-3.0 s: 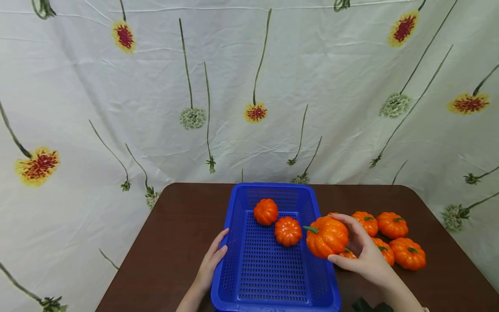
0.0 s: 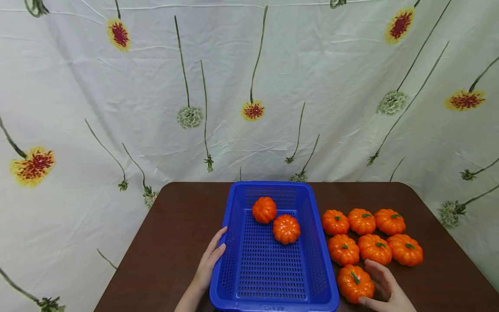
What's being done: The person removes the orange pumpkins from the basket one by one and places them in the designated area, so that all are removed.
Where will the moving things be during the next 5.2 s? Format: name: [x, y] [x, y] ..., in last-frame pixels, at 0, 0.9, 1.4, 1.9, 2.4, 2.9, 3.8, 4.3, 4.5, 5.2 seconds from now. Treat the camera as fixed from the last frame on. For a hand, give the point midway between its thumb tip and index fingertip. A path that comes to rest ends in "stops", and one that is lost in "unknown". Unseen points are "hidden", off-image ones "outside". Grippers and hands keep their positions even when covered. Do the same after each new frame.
small orange pumpkin: [286, 229] [286, 229] [286, 229] [286, 229] [286, 229] [286, 229] [284, 230] [280, 233] [278, 236] [277, 225]
right hand: [353, 275] [346, 224] [316, 201] [285, 193] [273, 199] [268, 207] [270, 221] [270, 230] [269, 231] [270, 218]

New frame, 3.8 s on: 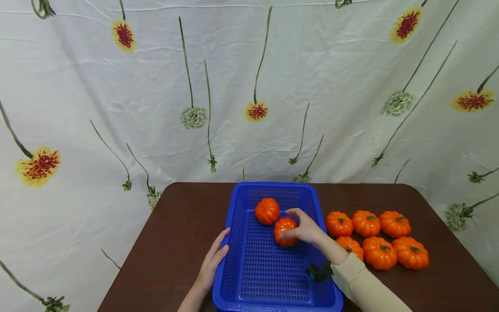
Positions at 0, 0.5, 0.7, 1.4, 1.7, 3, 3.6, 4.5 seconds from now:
small orange pumpkin: [287, 231] [283, 235] [281, 237] [280, 226] [292, 217] [375, 225] [403, 248] [416, 278]
right hand: [273, 223] [273, 231] [272, 232] [273, 219] [287, 212] [374, 219] [405, 243] [409, 264]

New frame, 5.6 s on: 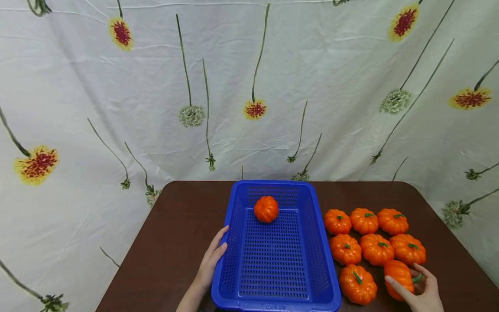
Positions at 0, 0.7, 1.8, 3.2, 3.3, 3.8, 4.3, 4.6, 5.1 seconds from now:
right hand: [394, 268] [389, 270] [398, 245] [288, 169] [281, 171] [258, 179] [256, 192] [254, 201] [255, 207]

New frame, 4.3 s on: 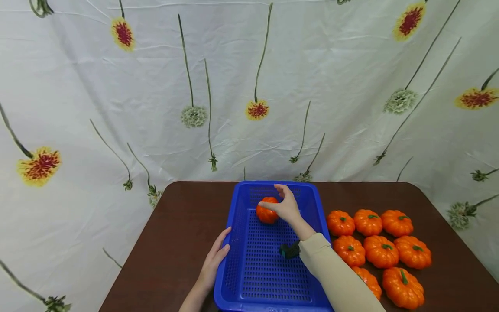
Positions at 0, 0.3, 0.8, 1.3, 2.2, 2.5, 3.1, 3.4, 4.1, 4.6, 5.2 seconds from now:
small orange pumpkin: [268, 211] [268, 210] [266, 210] [266, 213] [276, 195] [291, 188] [326, 192] [345, 197] [387, 214] [416, 232] [448, 258]
right hand: [258, 193] [256, 202] [257, 208] [257, 210] [268, 192] [284, 185] [319, 184] [339, 188] [380, 208] [408, 226] [443, 248]

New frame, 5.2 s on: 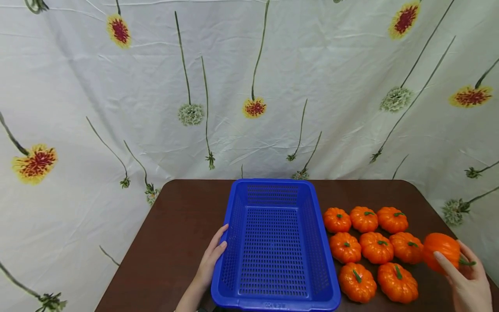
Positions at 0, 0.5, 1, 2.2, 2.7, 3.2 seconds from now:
small orange pumpkin: [442, 254] [450, 271] [446, 280] [434, 283] [430, 282] [428, 282]
right hand: [437, 244] [440, 259] [435, 270] [429, 267] [431, 267] [436, 265]

